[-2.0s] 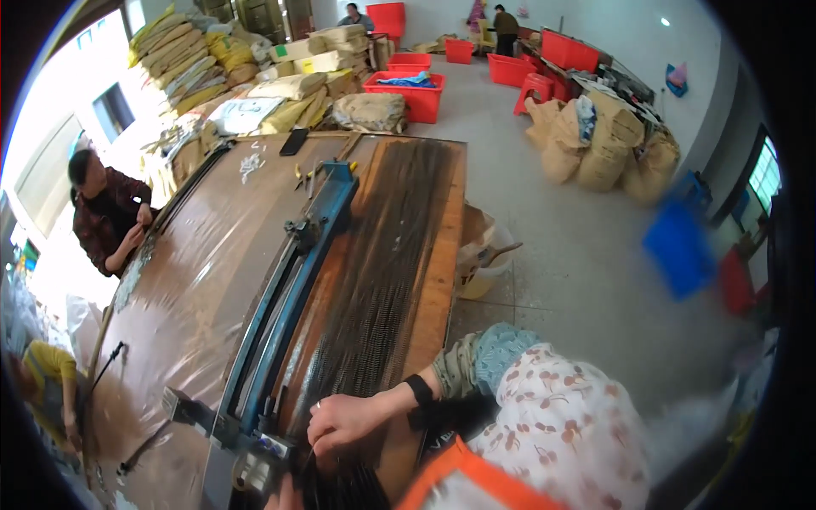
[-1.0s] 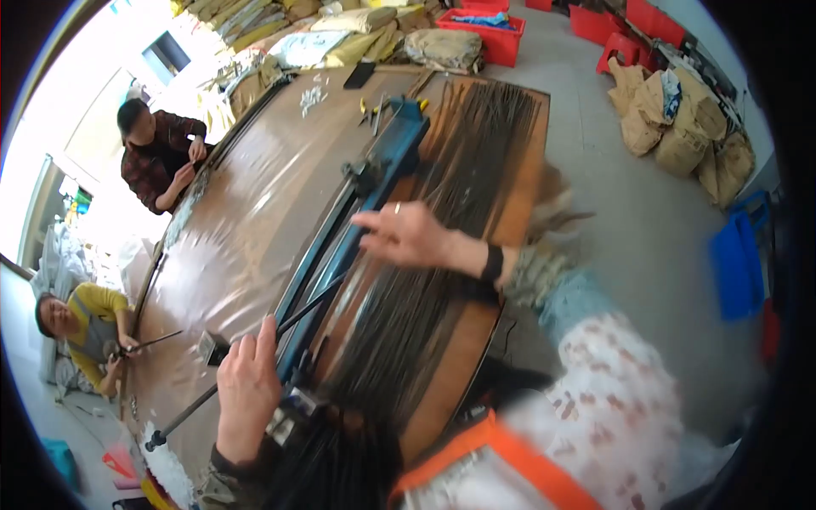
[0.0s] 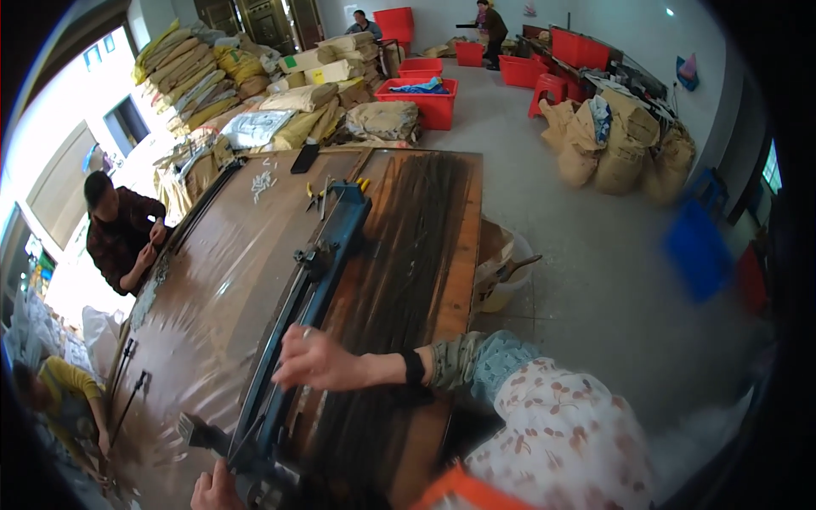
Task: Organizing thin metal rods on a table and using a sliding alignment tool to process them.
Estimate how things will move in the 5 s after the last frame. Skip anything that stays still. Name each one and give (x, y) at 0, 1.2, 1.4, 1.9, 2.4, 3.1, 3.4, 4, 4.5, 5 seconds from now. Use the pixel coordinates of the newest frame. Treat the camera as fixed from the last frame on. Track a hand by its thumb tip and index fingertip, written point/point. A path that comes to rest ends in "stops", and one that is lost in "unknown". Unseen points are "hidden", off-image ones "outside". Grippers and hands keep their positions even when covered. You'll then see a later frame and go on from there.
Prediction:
black shaft with end fitting: (227, 467) outside outside outside outside outside outside (184, 495) (179, 479) (179, 479)
long thin coil spring: (312, 329) (129, 413) (126, 416) (262, 374) hidden hidden hidden hidden hidden hidden
metal sliding carriage block: (254, 444) (254, 444) (254, 444) (293, 294) (305, 292) (247, 445) stops
left hand: (231, 477)/(221, 456) outside outside outside/(212, 505) (233, 470)/(236, 479) (236, 469)/(237, 477) (233, 476)/(232, 483) (186, 493)/(177, 482) outside outside
right hand: (284, 387)/(268, 371) (219, 467)/(216, 460) (225, 479)/(222, 473) (290, 294)/(289, 298) (306, 286)/(304, 284) (311, 388)/(295, 387) (305, 429)/(289, 425) (354, 446)/(338, 442) (356, 456)/(349, 452) (352, 467)/(349, 462)

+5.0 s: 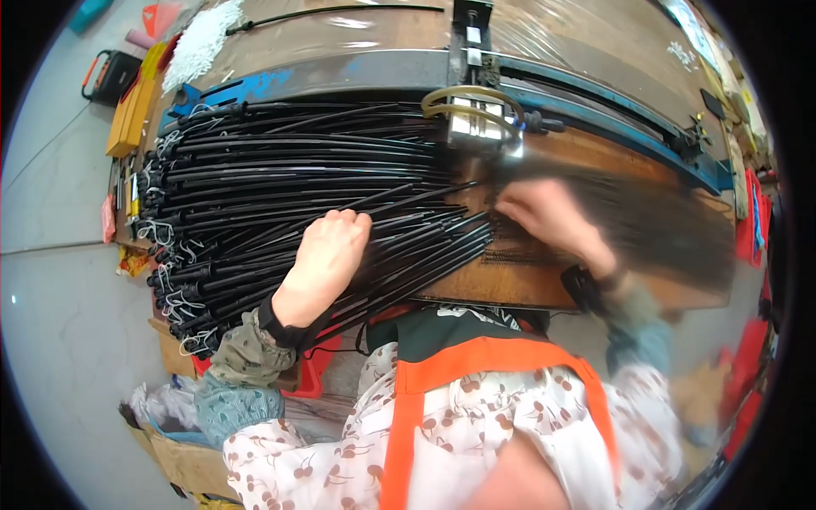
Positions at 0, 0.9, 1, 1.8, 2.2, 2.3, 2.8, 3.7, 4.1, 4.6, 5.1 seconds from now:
black shaft with end fitting: (334, 227) (326, 248) (327, 243) (352, 217) (409, 149) (450, 105) (547, 71) (532, 48) (474, 45) (406, 50) (227, 17)
long thin coil spring: hidden (616, 223) (618, 221) (653, 233) (641, 256) (658, 221) (692, 204) (683, 171) (678, 201) (654, 150) outside
left hand: (357, 236)/(357, 232) (362, 243)/(373, 226) (364, 239)/(375, 220) (400, 224)/(418, 196) (487, 195)/(501, 186) (503, 139)/(521, 141) (566, 96)/(582, 94) (562, 80)/(579, 77) (513, 78)/(545, 72) (454, 62)/(478, 49) (246, 3)/outside
right hand: (503, 205)/(505, 200) (505, 211)/(504, 206) (504, 210)/(503, 205) (520, 211)/(515, 190) (544, 223)/(550, 183) (583, 202)/(604, 168) (654, 173)/(666, 159) (648, 177)/(669, 147) (619, 155)/(628, 148) (595, 118)/(611, 89) (482, 36)/(476, 36)

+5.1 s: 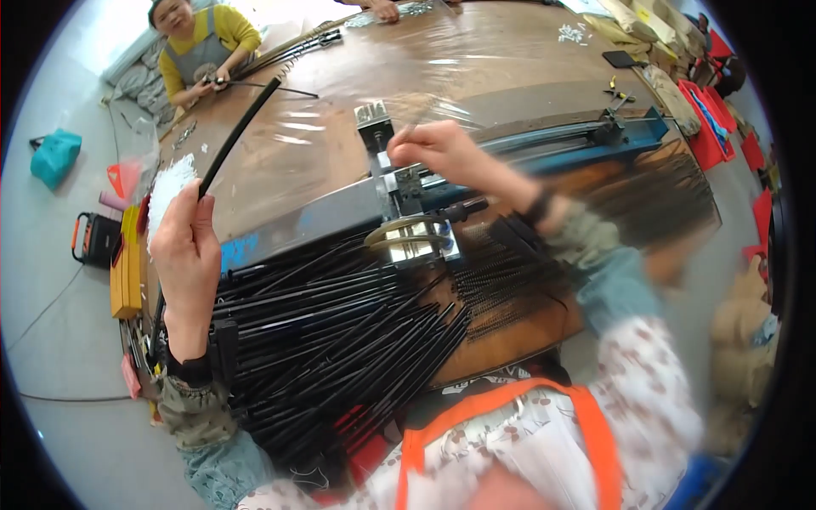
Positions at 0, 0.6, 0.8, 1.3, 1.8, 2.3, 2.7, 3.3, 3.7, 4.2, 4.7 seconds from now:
black shaft with end fitting: (191, 217) (191, 269) (229, 238) (265, 227) (271, 221) (290, 212) (283, 216) (298, 212) (268, 204) (259, 250) (259, 250)
long thin coil spring: (370, 32) (305, 81) (451, 144) hidden hidden hidden hidden hidden hidden hidden hidden
metal sliding carriage block: (409, 186) (433, 164) (571, 130) (584, 140) (586, 139) (417, 179) stops
left hand: (202, 201)/(197, 184) (219, 246)/(211, 247) (281, 220)/(276, 218) (369, 189)/(355, 195) (372, 193)/(355, 193) (368, 189)/(357, 194) (370, 190)/(358, 195) (369, 191)/(360, 194) (284, 191)/(282, 189) (378, 346)/(375, 339) (383, 337)/(381, 325)
right hand: (403, 151)/(399, 152) (421, 151)/(426, 151) (557, 129)/(557, 127) (577, 133)/(580, 132) (579, 142)/(577, 136) (517, 217)/(515, 196) (485, 228)/(478, 224) (488, 215)/(479, 200) (505, 318)/(505, 311) (511, 303)/(499, 295) (485, 291)/(483, 286)

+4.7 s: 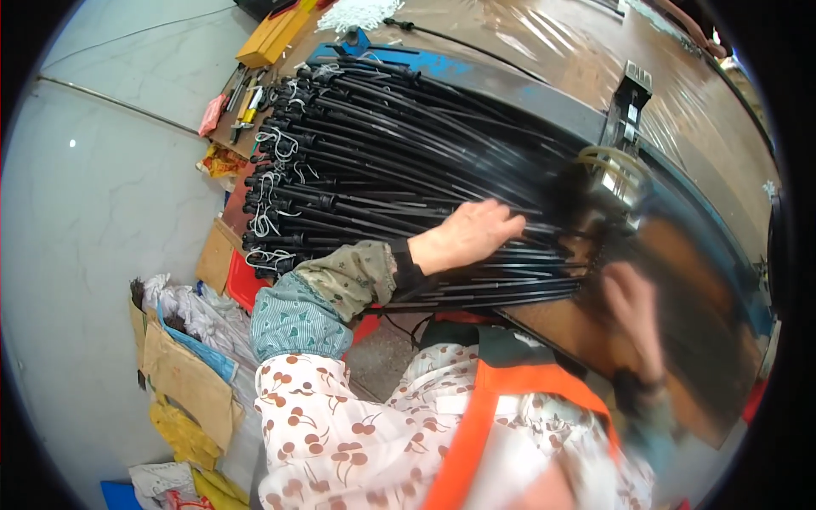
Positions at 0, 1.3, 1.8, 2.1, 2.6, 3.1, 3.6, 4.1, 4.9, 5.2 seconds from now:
black shaft with end fitting: (427, 223) (487, 261) (608, 165) (600, 163) (578, 125) (495, 115) (480, 100) (348, 35) (405, 64) (417, 72)
long thin coil spring: hidden (677, 329) (696, 312) (698, 310) (681, 275) (631, 246) (647, 219) (622, 92) (633, 178) hidden
metal sliding carriage block: (654, 146) (654, 146) (654, 146) (654, 146) (654, 146) (654, 146) (654, 146) (654, 146) (706, 244) (701, 244)
left hand: (504, 234)/(511, 224) (560, 273)/(553, 265) (606, 169)/(643, 183) (600, 170)/(619, 174) (585, 144)/(610, 145) (515, 126)/(545, 124) (474, 99)/(499, 92) (366, 29)/(368, 19) (474, 90)/(472, 85) (507, 105)/(493, 102)
right hand: (606, 278)/(605, 273) (604, 297)/(604, 271) (669, 277)/(703, 262) (685, 287)/(695, 280) (659, 262)/(663, 257) (623, 231)/(635, 220) (611, 206)/(635, 186) (541, 104)/(544, 102) (706, 239)/(707, 237) (703, 245)/(706, 244)

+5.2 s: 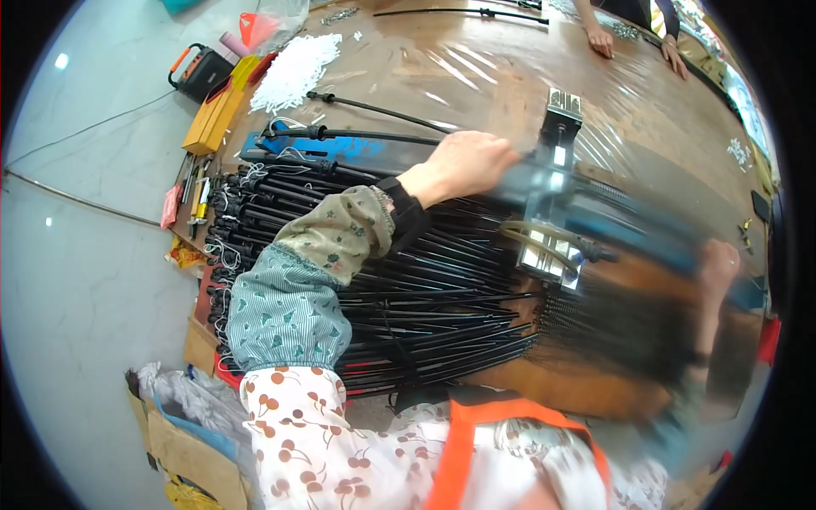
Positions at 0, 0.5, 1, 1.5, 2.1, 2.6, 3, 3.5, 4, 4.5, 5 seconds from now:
black shaft with end fitting: (414, 140) (432, 144) (476, 153) (435, 134) (457, 150) (478, 167) stops
black shaft with end fitting: hidden hidden hidden hidden hidden (438, 328) (447, 324) (452, 322) (474, 315) (497, 317) (502, 317)
long thin coil spring: hidden hidden hidden hidden hidden hidden (647, 365) (651, 365) (649, 379) (656, 390) (646, 399)
metal sliding carriage block: (714, 259) (575, 201) stops
left hand: (515, 164)/(499, 161) (510, 165)/(499, 164) (508, 164)/(494, 162) (464, 124)/(463, 118) (450, 321)/(440, 321) (492, 332)/(488, 328) (495, 327)/(495, 320) (499, 325)/(499, 317) (541, 316)/(540, 307) (546, 347)/(585, 332) (548, 343)/(568, 344)
right hand: (710, 247)/(712, 245) (680, 266)/(683, 246) (608, 273)/(617, 252) (565, 355)/(571, 342) (556, 355)/(554, 341) (563, 349)/(564, 329) (554, 336)/(562, 332) (556, 342)/(566, 336) (559, 356)/(561, 350) (562, 356)/(559, 353) (565, 353)/(558, 364)

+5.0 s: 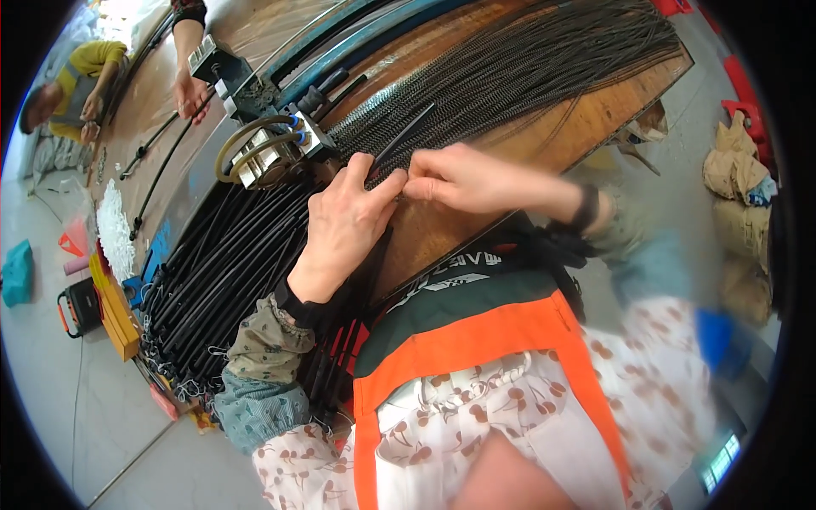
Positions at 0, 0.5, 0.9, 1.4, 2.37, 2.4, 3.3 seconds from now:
black shaft with end fitting: (319, 229) (316, 230) (305, 246) (315, 257) (252, 50) (270, 41) (325, 30)
long thin coil spring: (555, 127) (560, 127) (551, 66) (562, 110) (543, 11) (540, 9) (584, 9)
left hand: (390, 197)/(403, 177) (389, 191)/(396, 167) (363, 196)/(357, 163) (360, 228)/(365, 204) (290, 53)/(314, 10) (299, 44)/outside (342, 28)/outside
right hand: (410, 188)/(425, 198) (411, 180)/(412, 170) (426, 116)/(420, 104) (442, 182)/(439, 170) (489, 43)/(492, 5) (477, 35)/outside outside

